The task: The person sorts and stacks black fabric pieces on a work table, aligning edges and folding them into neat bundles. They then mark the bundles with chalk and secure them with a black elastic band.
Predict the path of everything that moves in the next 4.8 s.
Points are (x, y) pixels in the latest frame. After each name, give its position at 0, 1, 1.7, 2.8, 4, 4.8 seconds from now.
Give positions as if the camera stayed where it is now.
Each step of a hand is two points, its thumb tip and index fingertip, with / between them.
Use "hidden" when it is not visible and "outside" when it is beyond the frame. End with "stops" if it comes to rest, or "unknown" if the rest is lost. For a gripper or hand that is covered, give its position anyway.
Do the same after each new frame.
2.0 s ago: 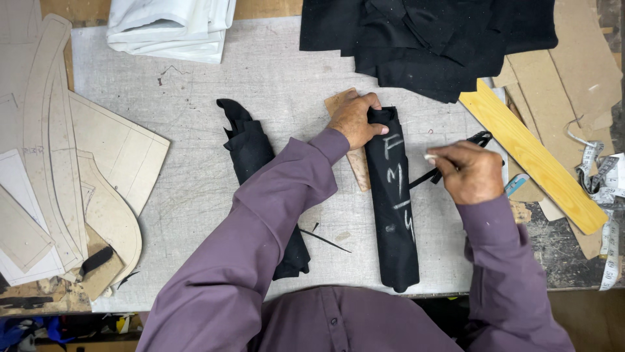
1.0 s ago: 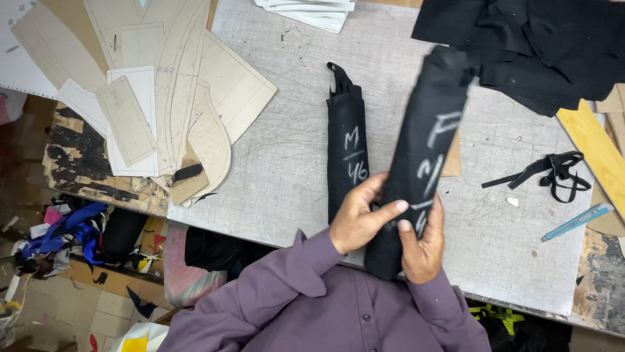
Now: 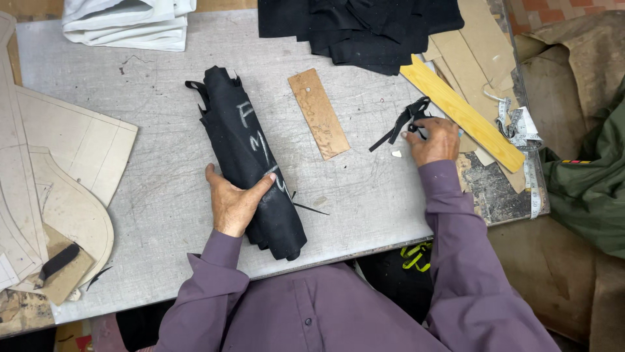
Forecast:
black fabric roll marked F M/4: (258, 161) (254, 165) (267, 190) (285, 188) (313, 185) (313, 185)
black fabric roll marked M/46: (232, 168) (227, 168) hidden (261, 180) (285, 182) (285, 182)
black elastic band: (405, 119) (446, 48) (205, 189) (252, 183) (293, 185) (293, 176)
black elastic band: (420, 115) (376, 141) (362, 150) stops
left hand: (271, 177)/(209, 166) (262, 181)/(240, 160) (260, 230)/(255, 169) (293, 207)/(249, 181) (297, 187)/(317, 171) (293, 182)/(290, 184)
right hand: (413, 127)/(423, 118) (453, 51)/(452, 35) (250, 185)/(245, 184) (267, 169)/(268, 176) (292, 189)/(294, 184) (304, 168)/(303, 152)

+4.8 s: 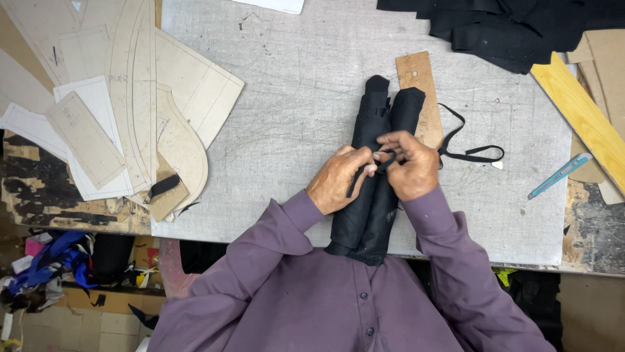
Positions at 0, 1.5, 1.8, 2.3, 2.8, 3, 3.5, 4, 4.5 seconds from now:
left hand: (372, 168)/(368, 169) (369, 158)/(365, 161) (346, 149)/(343, 150) (376, 160)/(352, 145) (375, 160)/(362, 150) (372, 162)/(382, 155) (373, 162)/(381, 116) (377, 163)/(363, 112) (372, 167)/(359, 124)
right hand: (384, 156)/(389, 140) (391, 177)/(387, 184) (404, 162)/(397, 179) (414, 188)/(414, 178) (393, 177)/(399, 171) (394, 174)/(399, 166) (386, 167)/(390, 164) (389, 164)/(393, 164) (378, 173)/(379, 166)

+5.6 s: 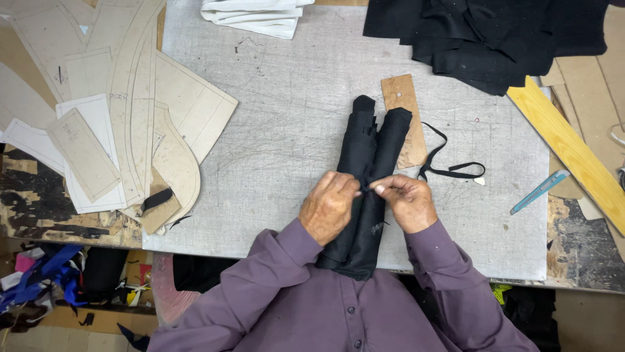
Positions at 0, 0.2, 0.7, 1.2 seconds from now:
black fabric roll marked F M/4: (379, 193) (379, 193) (442, 183) (529, 211)
black fabric roll marked M/46: (350, 184) (350, 184) (403, 174) (510, 198)
black elastic band: (365, 189) (365, 186) (426, 184) hidden
left hand: (355, 190)/(356, 185) (347, 193)/(338, 181) (374, 225)/(377, 186) (361, 249)/(368, 219)
right hand: (379, 188)/(373, 185) (384, 191)/(390, 179) (415, 220)/(459, 189) (522, 184)/(534, 177)

